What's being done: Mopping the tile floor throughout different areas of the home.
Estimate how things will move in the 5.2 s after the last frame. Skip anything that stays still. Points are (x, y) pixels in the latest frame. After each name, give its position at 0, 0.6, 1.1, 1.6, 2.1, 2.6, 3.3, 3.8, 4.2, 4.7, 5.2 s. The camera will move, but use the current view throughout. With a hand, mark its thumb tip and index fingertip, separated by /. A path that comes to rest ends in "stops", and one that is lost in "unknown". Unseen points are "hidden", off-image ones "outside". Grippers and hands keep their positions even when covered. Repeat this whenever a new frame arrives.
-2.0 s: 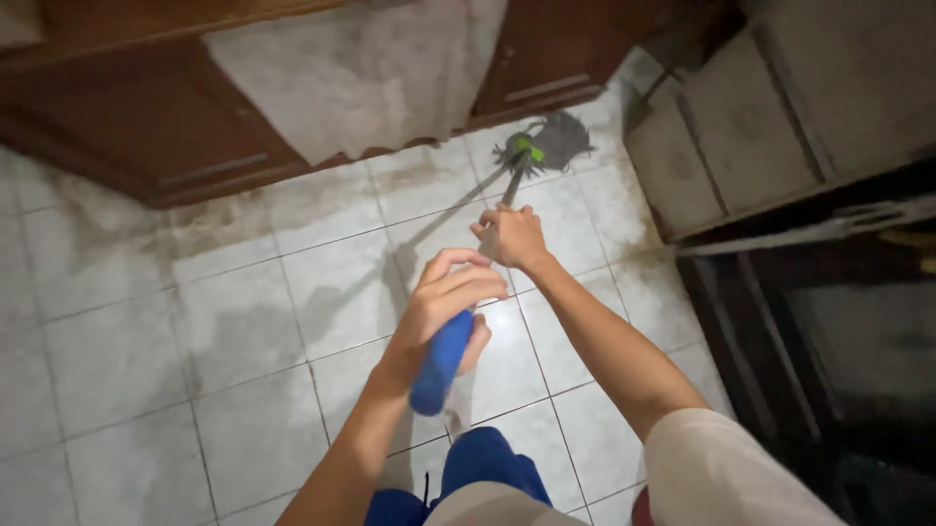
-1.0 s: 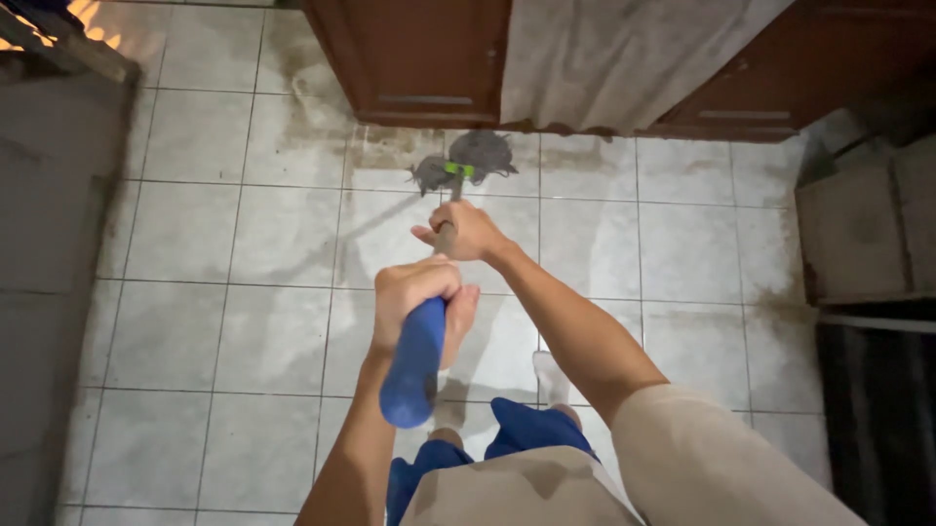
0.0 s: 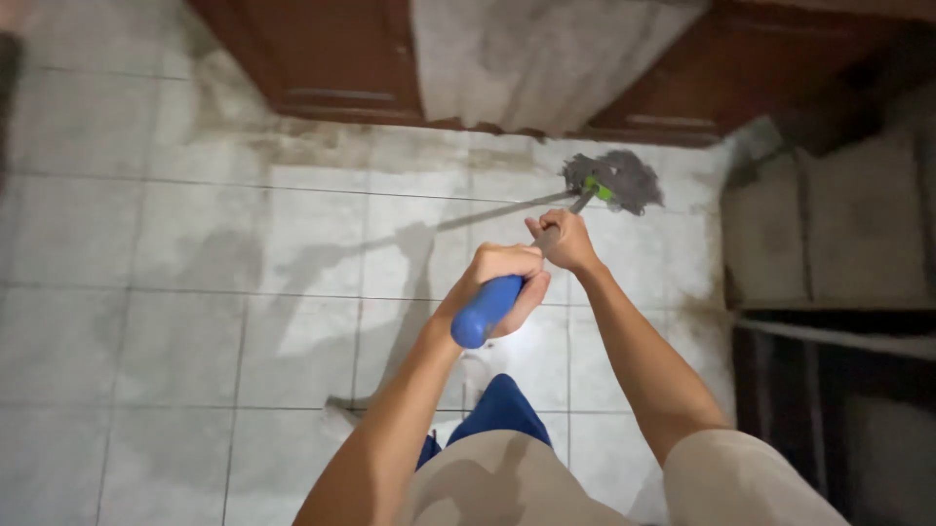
string mop with blue grip: (547, 238) (106, 286) outside outside outside outside outside outside outside outside outside
left hand: (544, 279)/(524, 294) outside outside outside outside outside outside outside outside outside outside
right hand: (527, 223)/(545, 236) (176, 260)/(188, 264) outside outside outside outside outside (22, 184)/(46, 193) outside outside outside

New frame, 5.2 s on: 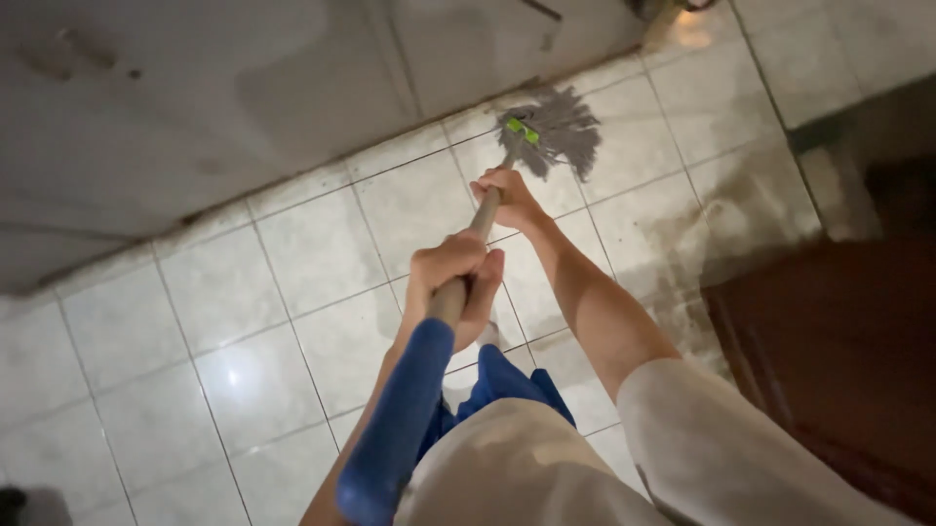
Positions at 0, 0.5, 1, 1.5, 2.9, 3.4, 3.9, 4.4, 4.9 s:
string mop with blue grip: (484, 215) (347, 307) (455, 254) (463, 255) (536, 338) (426, 443) (593, 335) (601, 376) (530, 451)
left hand: (497, 256)/(473, 281) (369, 354)/(359, 398) (458, 307)/(448, 339) (457, 318)/(451, 342) (557, 446)/(541, 470) outside (641, 433)/(633, 462) (705, 509)/outside outside
right hand: (473, 188)/(487, 200) (336, 289)/(357, 286) (443, 232)/(457, 233) (456, 225)/(475, 229) (523, 289)/(533, 292) (405, 377)/(420, 376) (558, 288)/(573, 290) (549, 322)/(566, 317) (476, 386)/(482, 380)

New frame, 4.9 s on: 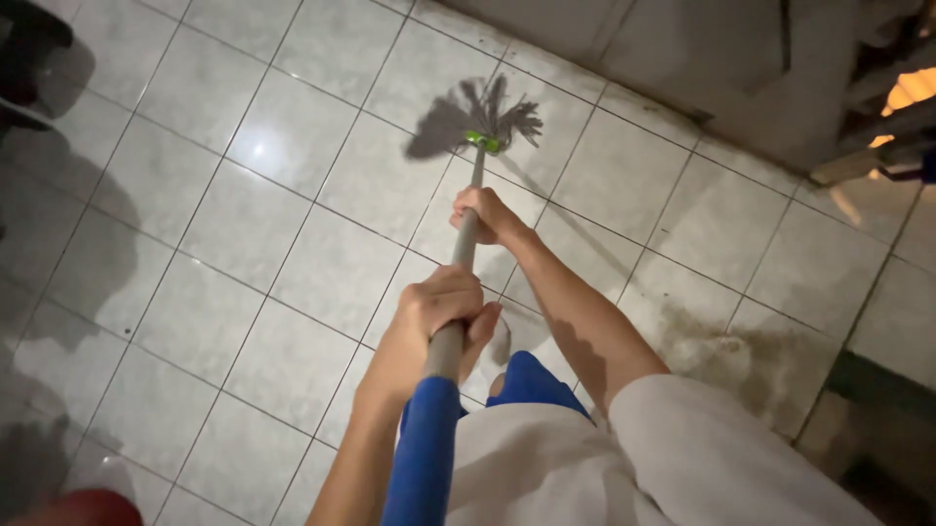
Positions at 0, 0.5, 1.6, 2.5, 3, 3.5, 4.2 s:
string mop with blue grip: (467, 240) (561, 295) (481, 333) (402, 347) (428, 363) (549, 511) (352, 489)
left hand: (487, 308)/(461, 324) (543, 334)/(510, 342) (445, 441)/(434, 451) (355, 467)/(341, 482) (368, 476)/(358, 491) outside outside
right hand: (457, 209)/(467, 207) (564, 273)/(573, 282) (486, 288)/(495, 290) (430, 269)/(438, 273) (449, 302)/(451, 305) (547, 421)/(561, 429) (365, 407)/(382, 407)

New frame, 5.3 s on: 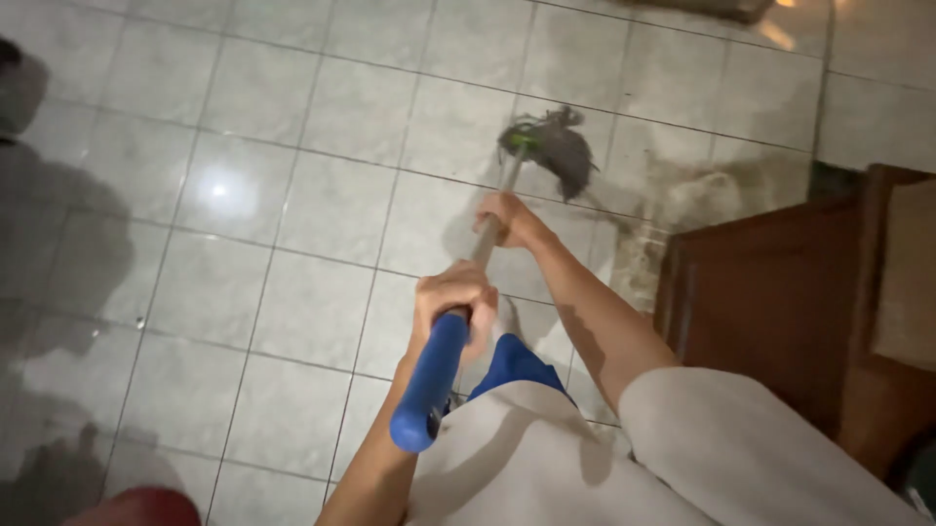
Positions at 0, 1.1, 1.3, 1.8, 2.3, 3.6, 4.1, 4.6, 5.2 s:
string mop with blue grip: (484, 244) (493, 336) (435, 334) (340, 357) (485, 365) (547, 390) (392, 448) (341, 488) (389, 513)
left hand: (492, 294)/(475, 314) (455, 428)/(430, 437) (393, 447)/(378, 460) (317, 458)/(294, 485) (454, 449)/(439, 458) (553, 491)/(523, 503) outside outside outside
right hand: (478, 226)/(485, 221) (495, 301)/(507, 301) (441, 296)/(448, 290) (343, 318)/(352, 312) (486, 335)/(494, 329) (533, 341)/(544, 342) (397, 375)/(408, 376) (364, 410)/(381, 408) (417, 425)/(430, 430)

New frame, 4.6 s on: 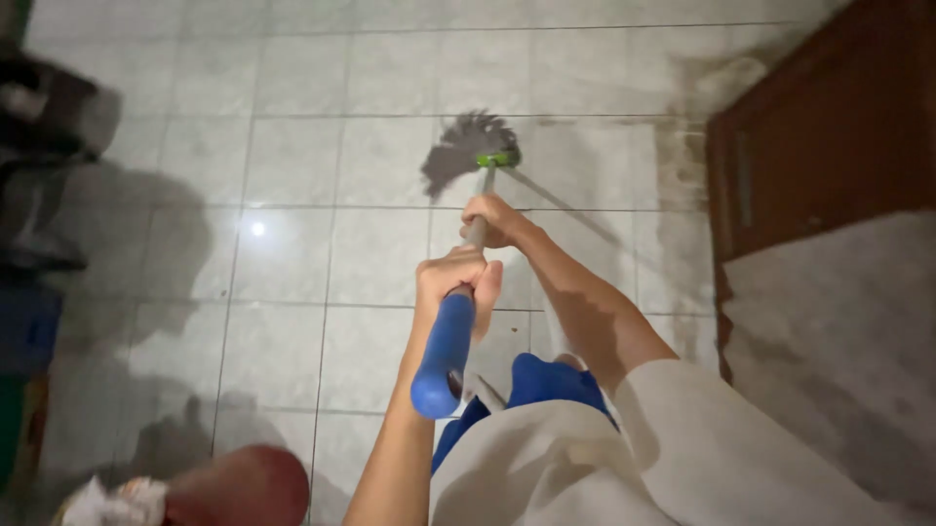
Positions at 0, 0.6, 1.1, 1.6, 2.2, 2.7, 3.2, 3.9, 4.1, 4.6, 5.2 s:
string mop with blue grip: (475, 234) (523, 250) (549, 173) (577, 361) outside outside outside outside outside outside outside
left hand: (495, 262)/(467, 293) (507, 281)/(481, 304) (528, 148)/(498, 154) (558, 351)/(537, 319) outside outside outside outside outside outside outside
right hand: (467, 232)/(483, 225) (519, 236)/(531, 239) (552, 187)/(559, 183) (586, 346)/(578, 364) outside outside outside outside outside outside outside

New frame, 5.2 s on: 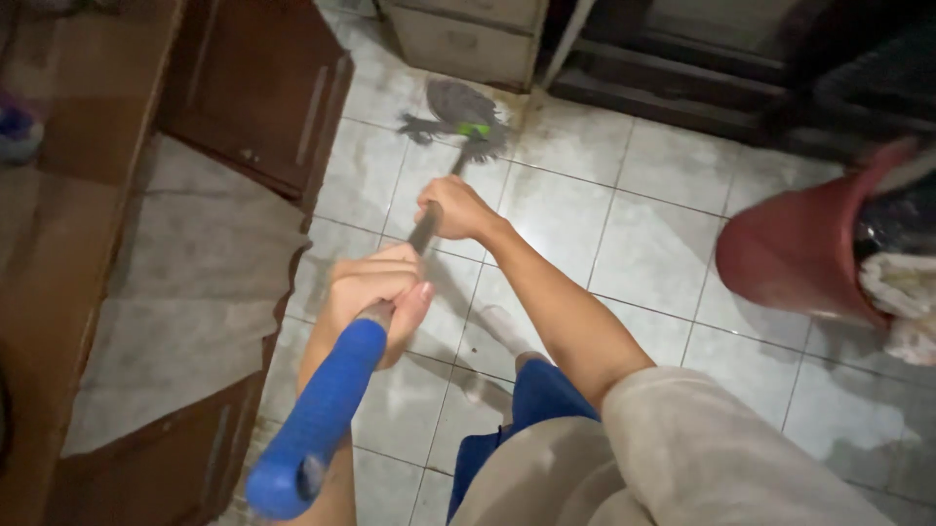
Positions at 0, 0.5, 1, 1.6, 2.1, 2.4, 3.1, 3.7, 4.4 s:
string mop with blue grip: (423, 231) (640, 276) (483, 304) (350, 365) (579, 369) (518, 374) (469, 417) outside (484, 485)
left hand: (426, 284)/(396, 308) (654, 329)/(628, 337) (479, 387)/(467, 420) (317, 450)/(318, 483) (568, 434)/(551, 453) (521, 485)/(506, 511) outside outside outside
right hand: (419, 219)/(437, 217) (626, 255)/(641, 262) (481, 259)/(495, 263) (379, 318)/(386, 314) (581, 327)/(591, 332) (516, 319)/(530, 325) (453, 362)/(469, 356) (664, 445)/(679, 451) (439, 414)/(455, 406)

